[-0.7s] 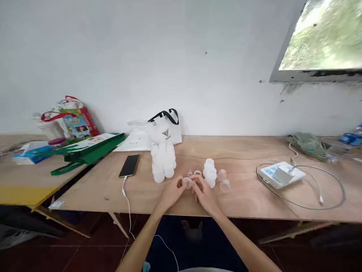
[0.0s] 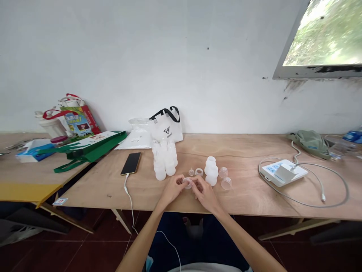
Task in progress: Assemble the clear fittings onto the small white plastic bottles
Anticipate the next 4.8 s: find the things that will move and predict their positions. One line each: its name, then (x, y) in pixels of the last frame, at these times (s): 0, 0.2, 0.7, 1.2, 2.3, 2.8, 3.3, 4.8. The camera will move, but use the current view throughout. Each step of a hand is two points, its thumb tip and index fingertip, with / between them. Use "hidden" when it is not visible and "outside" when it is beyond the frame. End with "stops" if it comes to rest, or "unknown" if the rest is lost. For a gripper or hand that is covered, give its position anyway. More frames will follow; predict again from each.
right hand: (190, 183)/(188, 183) (193, 179)/(191, 180) (193, 179)/(188, 180) (194, 178)/(190, 179) (194, 179)/(189, 180) (194, 180)/(188, 180) (194, 179)/(189, 175) (193, 181)/(188, 179)

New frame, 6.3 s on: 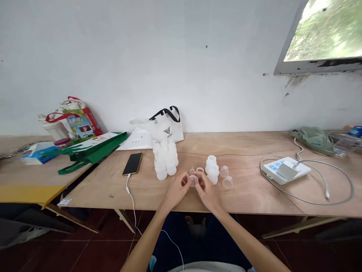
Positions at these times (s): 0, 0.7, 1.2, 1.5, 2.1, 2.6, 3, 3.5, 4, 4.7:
clear collar ring with nipple: (192, 181) (192, 181) (194, 179) (193, 179) (190, 173) (191, 174) (187, 170) (189, 172) (187, 174) (186, 179)
small white plastic bottle: (213, 174) (213, 174) (213, 174) (213, 174) (213, 174) (198, 178) (201, 178) (204, 178) (203, 179) (202, 182)
left hand: (194, 178)/(189, 185) (193, 180)/(187, 188) (189, 174)/(192, 184) (193, 177)/(196, 182) (187, 172)/(190, 169) (190, 174)/(193, 170) (184, 170)/(188, 167) (187, 172)/(190, 167) (188, 181)/(186, 171) (186, 178)/(186, 169)
right hand: (195, 179)/(192, 175) (194, 181)/(191, 179) (196, 177)/(194, 174) (196, 178)/(193, 176) (213, 176)/(219, 168) (201, 182)/(205, 177) (200, 180)/(202, 172) (200, 182)/(199, 171) (198, 185)/(196, 171) (197, 186)/(194, 174)

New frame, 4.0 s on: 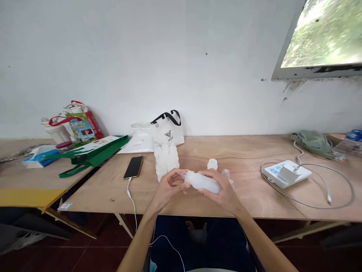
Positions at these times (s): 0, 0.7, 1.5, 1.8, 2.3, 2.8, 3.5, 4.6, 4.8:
clear collar ring with nipple: (188, 177) (188, 182) (190, 182) (191, 182) (193, 182) (226, 179) (206, 176) (193, 179) (190, 177)
small white plastic bottle: (205, 183) (203, 185) (205, 186) (206, 186) (209, 186) (241, 183) (221, 179) (206, 187) (202, 186)
clear dome cap: (231, 184) (231, 184) (231, 184) (231, 184) (231, 184) (231, 184) (192, 178) (185, 176) (183, 174)
left hand: (190, 184)/(188, 175) (188, 181)/(187, 172) (190, 185)/(190, 174) (192, 190)/(191, 174) (194, 189)/(191, 172) (190, 183)/(190, 172) (192, 178)/(189, 174) (191, 181)/(189, 170) (194, 183)/(185, 164)
right hand: (200, 188)/(198, 175) (199, 190)/(196, 178) (200, 191)/(198, 178) (201, 191)/(198, 177) (203, 192)/(199, 178) (239, 184)/(233, 176) (218, 182)/(213, 172) (200, 187)/(198, 178) (199, 186)/(199, 173)

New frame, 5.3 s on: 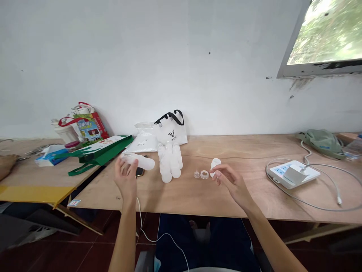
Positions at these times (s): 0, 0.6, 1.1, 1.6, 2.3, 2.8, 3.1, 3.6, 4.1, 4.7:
clear collar ring with nipple: (132, 159) (149, 160) (154, 158) (159, 155) stops
small white plastic bottle: (144, 162) (154, 167) (157, 164) (160, 162) stops
clear dome cap: (127, 159) (147, 157) (153, 155) (158, 153) stops
left hand: (138, 159)/(123, 154) (154, 168)/(144, 157) (157, 170)/(153, 170) (161, 171)/(162, 167) (164, 170)/(159, 162) (197, 187)/(200, 182) stops
right hand: (218, 172)/(213, 172) (212, 175)/(208, 177) (208, 177)/(205, 179) (201, 186)/(199, 189) (200, 188)/(197, 189) (204, 189)/(196, 187) (203, 188)/(196, 186) (203, 188)/(196, 186) (202, 188)/(196, 187) (202, 187)/(198, 189)

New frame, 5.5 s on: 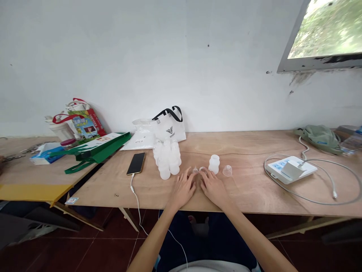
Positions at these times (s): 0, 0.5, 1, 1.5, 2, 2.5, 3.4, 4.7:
clear silicone nipple: (195, 171) (192, 174) (192, 176) (190, 172) (193, 175) (193, 178) (198, 180) (200, 181)
translucent collar ring: (203, 170) (198, 175) (200, 176) (199, 174) (197, 175) (195, 178) (199, 179) (201, 180)
left hand: (193, 184)/(198, 174) (193, 184)/(196, 176) (193, 182)/(194, 176) (190, 171)/(191, 170) (195, 177)/(192, 172) (196, 178)/(196, 181) (199, 178)/(197, 184) (201, 184)/(197, 189)
right hand: (204, 181)/(198, 173) (199, 184)/(194, 179) (203, 180)/(197, 175) (199, 178)/(196, 172) (197, 180)/(194, 173) (196, 182)/(191, 176) (198, 179)/(197, 178) (201, 180)/(203, 181)

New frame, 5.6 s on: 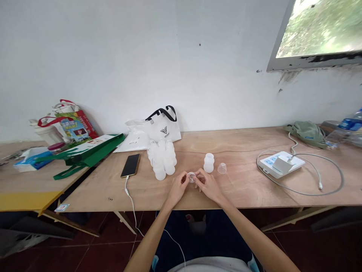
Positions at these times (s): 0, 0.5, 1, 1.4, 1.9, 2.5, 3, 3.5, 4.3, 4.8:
left hand: (191, 175)/(189, 182) (191, 175)/(187, 184) (191, 174)/(190, 181) (189, 173)/(189, 178) (190, 174)/(189, 180) (190, 174)/(188, 180) (192, 175)/(188, 175) (189, 174)/(189, 180) (188, 173)/(190, 176) (187, 172)/(189, 174)

